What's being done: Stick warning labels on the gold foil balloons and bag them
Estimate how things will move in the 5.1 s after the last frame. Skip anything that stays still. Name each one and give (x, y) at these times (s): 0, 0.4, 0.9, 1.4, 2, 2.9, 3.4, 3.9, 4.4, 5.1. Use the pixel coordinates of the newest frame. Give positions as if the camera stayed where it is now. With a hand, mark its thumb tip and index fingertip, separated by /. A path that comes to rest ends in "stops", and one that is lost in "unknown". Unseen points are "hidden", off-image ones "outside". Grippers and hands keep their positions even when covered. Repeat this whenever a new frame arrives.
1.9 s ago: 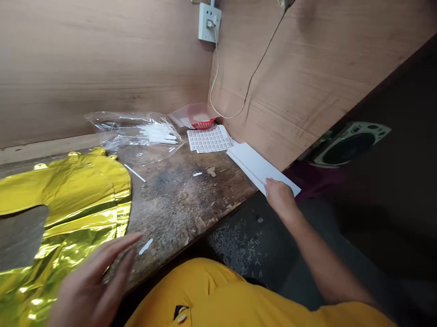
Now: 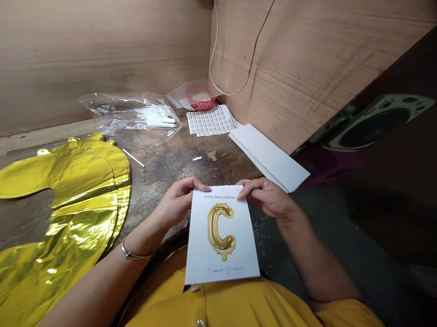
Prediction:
white folding card with gold C print: (222, 232) (239, 221) (239, 225) (241, 230) (235, 224) (229, 159) stops
white folding card with gold C print: (271, 157) (271, 157) (271, 157) (271, 157) (271, 157) (271, 157) (273, 143) (261, 183) (244, 200) (247, 237)
left hand: (210, 192)/(206, 193) (216, 186)/(218, 178) (225, 201)/(219, 210) (226, 206)/(224, 213) (223, 202)/(216, 211) (225, 178)/(228, 169) (231, 176)/(231, 167) (231, 179)/(229, 180) (224, 193)/(220, 189) (217, 200)/(224, 198)
right hand: (242, 191)/(239, 192) (238, 185)/(240, 191) (245, 196)/(237, 194) (243, 209)/(239, 212) (253, 211)/(255, 213) (258, 159)/(261, 149) (278, 157)/(271, 149) (257, 182)/(256, 170) (247, 189)/(240, 189) (240, 192)/(240, 193)

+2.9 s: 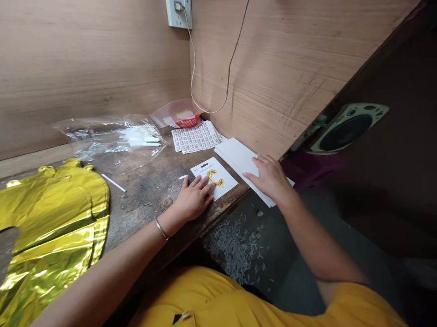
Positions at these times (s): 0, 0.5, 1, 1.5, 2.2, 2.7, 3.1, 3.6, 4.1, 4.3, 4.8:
white folding card with gold C print: (247, 164) (249, 163) (226, 206) (220, 219) (225, 262) (226, 254) (225, 258) (226, 257) (221, 226) (231, 175) (213, 179)
left hand: (212, 196)/(215, 186) (217, 194)/(217, 184) (213, 203)/(213, 202) (208, 218)/(205, 212) (202, 226)/(209, 222) (211, 223)/(206, 231) (215, 232)/(210, 239) (215, 234)/(208, 245) (204, 205)/(201, 213) (198, 182)/(203, 175) (203, 189)/(206, 183)
right hand: (243, 174)/(246, 163) (262, 171)/(255, 162) (240, 203)/(239, 188) (232, 211)/(226, 210) (225, 214)/(226, 213) (231, 216)/(231, 219) (233, 226)/(227, 228) (233, 224)/(236, 227) (234, 211)/(232, 207) (233, 168)/(233, 168) (218, 171)/(223, 166)

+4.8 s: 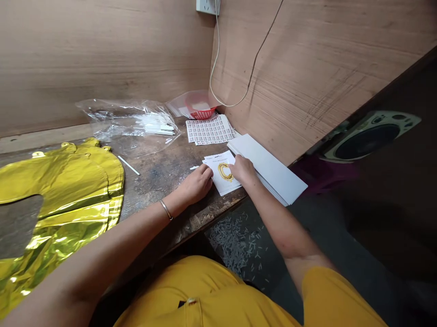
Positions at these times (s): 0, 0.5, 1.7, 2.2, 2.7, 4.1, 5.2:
white folding card with gold C print: (269, 167) (269, 167) (269, 168) (232, 175) (234, 239) (258, 282) (252, 270)
left hand: (214, 181)/(217, 176) (219, 184)/(223, 175) (219, 184)/(221, 172) (245, 195)/(239, 195) (221, 215)/(218, 208) (229, 221)/(222, 225) (230, 232)/(223, 237)
right hand: (229, 165)/(234, 161) (259, 200)/(256, 205) (274, 175)/(271, 176) (243, 207)/(247, 176) (242, 202)/(242, 205) (248, 213)/(249, 216) (252, 227)/(249, 227)

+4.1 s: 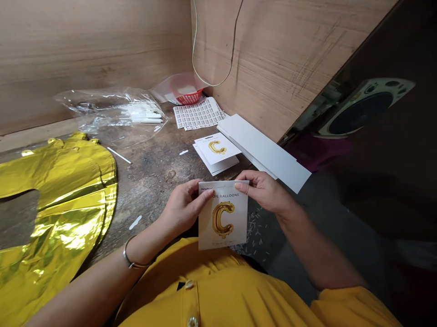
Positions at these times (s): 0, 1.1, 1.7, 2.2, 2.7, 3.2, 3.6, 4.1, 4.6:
white folding card with gold C print: (223, 215) (226, 217) (218, 143) (214, 150) (220, 146) stops
white folding card with gold C print: (266, 153) (266, 153) (266, 153) (266, 153) (251, 138) (227, 171) (226, 189) (228, 187) (232, 220)
left hand: (217, 192)/(212, 198) (219, 202)/(213, 208) (198, 148)/(198, 136) (215, 163)/(215, 152) (216, 162)/(216, 151) (225, 168)/(224, 174) (217, 186)/(214, 192) (210, 188)/(209, 181) (206, 186)/(212, 182)
right hand: (235, 184)/(237, 187) (243, 200)/(240, 200) (229, 136)/(230, 137) (238, 144)/(241, 135) (265, 149)/(260, 150) (245, 185)/(246, 162) (240, 181)/(238, 183) (240, 187)/(235, 182) (232, 185)/(236, 186)

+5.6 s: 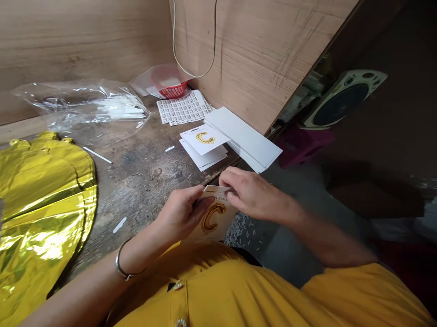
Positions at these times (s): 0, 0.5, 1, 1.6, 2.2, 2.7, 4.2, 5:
white folding card with gold C print: (212, 215) (215, 216) (215, 217) (216, 218) (204, 205) (201, 141) (200, 138) (200, 138)
left hand: (211, 200)/(206, 207) (212, 199)/(215, 198) (213, 201)/(210, 206) (215, 203)/(217, 201) (204, 191)/(206, 191) (194, 142)/(196, 131) (204, 154)/(200, 144) (210, 151)/(205, 138)
right hand: (231, 190)/(226, 191) (225, 183)/(220, 187) (229, 192)/(222, 193) (232, 191)/(225, 192) (237, 204)/(243, 208) (211, 134)/(213, 131) (240, 139)/(244, 142) (252, 135)/(249, 126)

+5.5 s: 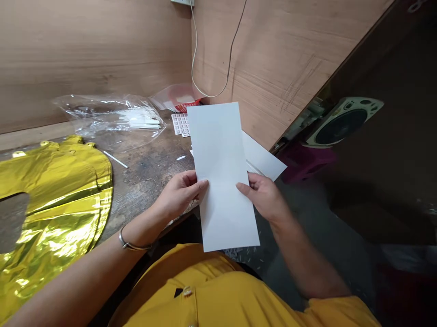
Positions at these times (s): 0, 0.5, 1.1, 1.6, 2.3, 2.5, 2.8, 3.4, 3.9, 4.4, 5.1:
white folding card with gold C print: (222, 177) (217, 195) (222, 229) (216, 223) (219, 221) (222, 224) (219, 217) (221, 145) (209, 159) (212, 159) hidden
white folding card with gold C print: (263, 156) (263, 156) (263, 156) (263, 156) (263, 156) (263, 156) (263, 156) (263, 156) (263, 156) (245, 148) (219, 178)
left hand: (213, 181)/(210, 183) (205, 185)/(208, 186) (201, 195)/(204, 197) (208, 192)/(202, 200) (213, 206)/(200, 216) (218, 208)/(206, 217) (214, 202)/(214, 203) (203, 163)/(207, 156) (208, 169)/(209, 159) (208, 170)/(209, 160) (216, 179)/(216, 179)
right hand: (236, 185)/(235, 175) (232, 180)/(227, 181) (228, 182)/(223, 181) (226, 190)/(227, 195) (233, 200)/(228, 201) (233, 204)/(236, 205) unknown

